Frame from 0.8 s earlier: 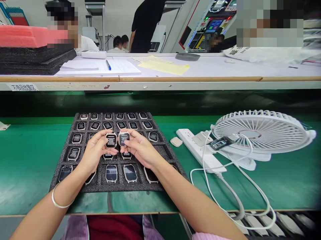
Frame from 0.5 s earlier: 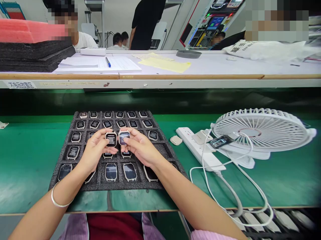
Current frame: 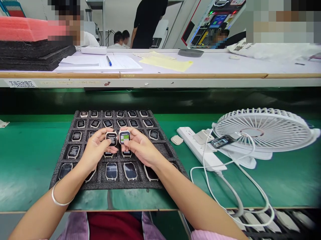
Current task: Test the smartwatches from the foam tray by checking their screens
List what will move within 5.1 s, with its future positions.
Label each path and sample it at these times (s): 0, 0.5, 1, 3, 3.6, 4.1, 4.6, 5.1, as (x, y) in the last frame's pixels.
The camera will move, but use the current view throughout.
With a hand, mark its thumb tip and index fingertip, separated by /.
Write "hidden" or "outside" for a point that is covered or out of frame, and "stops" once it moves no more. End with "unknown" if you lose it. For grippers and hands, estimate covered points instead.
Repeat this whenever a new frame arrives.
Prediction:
square smartwatch with silver case: (111, 139) (113, 141) (113, 141) (82, 139) (112, 137) stops
left hand: (113, 140)/(112, 131) (112, 136)/(113, 132) (113, 139)/(114, 133) (100, 154)/(88, 115) (117, 143)/(113, 128) (114, 137)/(110, 125) (112, 132)/(110, 125) (115, 141)/(112, 128)
right hand: (123, 143)/(121, 131) (125, 134)/(122, 131) (123, 139)/(122, 132) unknown

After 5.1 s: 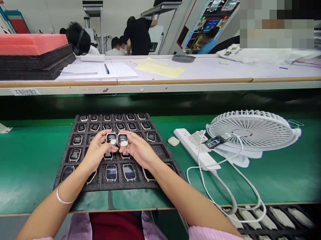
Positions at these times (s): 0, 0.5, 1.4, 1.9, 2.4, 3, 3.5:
right hand: (125, 135)/(120, 132) (123, 146)/(120, 132) (124, 147)/(120, 132) (122, 146)/(119, 132) (122, 142)/(122, 134) (122, 145)/(121, 133) (125, 131)/(120, 129)

